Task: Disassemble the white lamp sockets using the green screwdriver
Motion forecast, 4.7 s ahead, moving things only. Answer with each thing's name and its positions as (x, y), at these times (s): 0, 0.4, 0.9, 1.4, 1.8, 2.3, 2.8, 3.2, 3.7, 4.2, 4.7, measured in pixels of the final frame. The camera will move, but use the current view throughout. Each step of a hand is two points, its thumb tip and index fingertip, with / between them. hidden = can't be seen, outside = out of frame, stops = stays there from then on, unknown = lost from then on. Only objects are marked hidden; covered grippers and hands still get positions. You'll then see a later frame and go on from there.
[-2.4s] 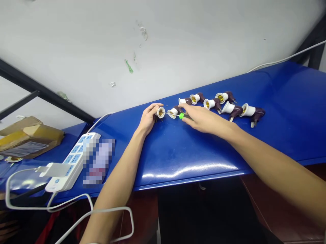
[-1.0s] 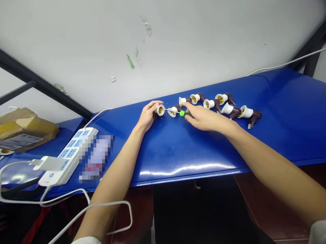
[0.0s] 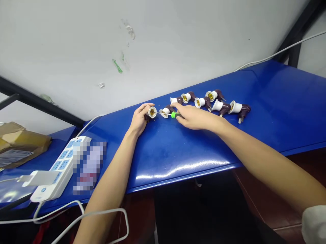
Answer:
green screwdriver: (174, 115) (174, 116) (175, 117) (175, 116) (177, 113) (178, 115) (178, 116) (178, 115) (177, 114) (181, 102) (173, 102)
white lamp socket shell: (152, 112) (152, 112) (153, 112) (153, 112) (151, 112) (147, 111) (147, 111) (148, 111) (148, 111) (148, 110) (162, 115)
brass threaded insert: (152, 113) (152, 113) (153, 113) (153, 113) (151, 112) (148, 111) (148, 111) (148, 112) (148, 111) (148, 111) (161, 116)
left hand: (153, 106)/(154, 106) (152, 106)/(153, 106) (153, 106)/(154, 106) (152, 105)/(154, 106) (150, 105)/(152, 106) (147, 105)/(149, 105) (147, 105)/(149, 105) (147, 106)/(149, 105) (147, 105)/(149, 106) (147, 105)/(149, 105) (164, 107)/(166, 109)
right hand: (178, 117)/(171, 109) (175, 116)/(170, 112) (176, 120)/(169, 111) (177, 118)/(170, 109) (178, 116)/(172, 103) (181, 117)/(173, 108) (182, 117)/(174, 109) (181, 117)/(173, 108) (180, 117)/(172, 109) (180, 108)/(175, 103) (160, 115)/(171, 105)

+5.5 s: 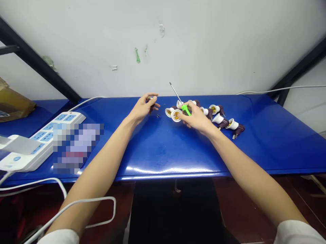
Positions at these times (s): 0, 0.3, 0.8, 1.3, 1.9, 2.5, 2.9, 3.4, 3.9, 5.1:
white lamp socket shell: (177, 116) (176, 120) (178, 114) (180, 116) (178, 120) (180, 116) (178, 116) (165, 104) (137, 104) hidden
brown plug base: (152, 105) (150, 105) (142, 109) (142, 109) (142, 109) (142, 109) (142, 109) (142, 109) (142, 109) (143, 106)
brass threaded insert: (177, 116) (176, 121) (178, 115) (179, 115) (168, 106) (157, 97) (155, 109) stops
left hand: (159, 97)/(159, 97) (149, 99)/(151, 99) (173, 110)/(172, 110) (180, 122)/(182, 120) (177, 124)/(177, 124) (159, 101)/(158, 102) (170, 114)/(171, 104) (167, 108)/(166, 100) (139, 102)/(137, 102) (143, 109)/(147, 105)
right hand: (175, 115)/(181, 110) (176, 119)/(179, 113) (178, 111)/(183, 108) (178, 112)/(184, 109) (176, 117)/(181, 113) (182, 115)/(185, 110) (179, 114)/(184, 110) (177, 110)/(184, 109) (178, 110)/(185, 109) (180, 109)/(185, 108)

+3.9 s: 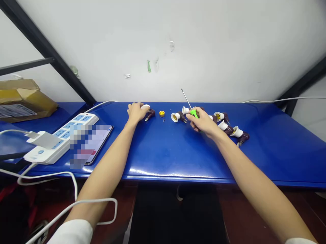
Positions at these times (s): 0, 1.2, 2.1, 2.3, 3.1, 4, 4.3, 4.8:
left hand: (148, 107)/(145, 106) (151, 112)/(154, 109) (159, 122)/(158, 122) (161, 121)/(159, 120) (158, 118)/(156, 119) (147, 107)/(148, 106) (150, 108)/(149, 108) (150, 108)/(151, 109)

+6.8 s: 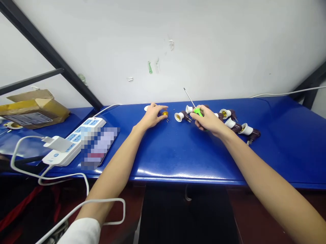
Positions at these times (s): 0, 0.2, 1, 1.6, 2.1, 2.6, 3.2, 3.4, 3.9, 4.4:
green screwdriver: (197, 110) (197, 111) (197, 111) (197, 112) (194, 114) (198, 109) (197, 104) (197, 102) (189, 107) (185, 112)
white lamp socket with brown plug: (181, 117) (181, 117) (181, 117) (181, 117) (182, 118) (183, 108) (161, 105) stops
left hand: (166, 116)/(169, 109) (165, 116)/(168, 109) (169, 120)/(169, 120) (168, 114)/(167, 112) (178, 118)/(177, 119) (177, 106)/(181, 108) (159, 98)/(165, 99) (156, 100)/(163, 99) (156, 98)/(165, 99) (157, 98)/(164, 102)
right hand: (188, 114)/(194, 114) (187, 115)/(194, 114) (189, 114)/(194, 114) (189, 117)/(195, 113) (189, 120)/(192, 115) (185, 115)/(193, 110) (191, 113)/(192, 103) (192, 107)/(197, 101) (188, 110)/(187, 110) (186, 114)/(185, 118)

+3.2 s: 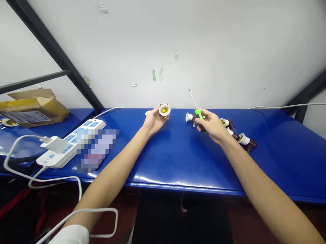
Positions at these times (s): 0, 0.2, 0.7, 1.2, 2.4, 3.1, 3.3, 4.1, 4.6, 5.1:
green screwdriver: (198, 113) (198, 110) (190, 114) (187, 119) (186, 121) (184, 124) (183, 125) (187, 124) (188, 125) (190, 128)
left hand: (162, 104)/(168, 105) (159, 106)/(166, 105) (159, 104)/(168, 106) (160, 104)/(166, 108) (163, 107)/(170, 108) (165, 109)/(169, 108) (166, 110)/(168, 108) (168, 108)/(165, 109) (170, 110)/(167, 109) (171, 111)/(168, 109)
right hand: (192, 120)/(193, 111) (193, 115)/(198, 109) (190, 117)/(188, 117) (188, 121)/(186, 125) (187, 123)/(186, 128) (185, 123)/(183, 123) (182, 125)/(181, 127) (186, 128)/(191, 127) (184, 129)/(191, 136) (189, 130)/(191, 133)

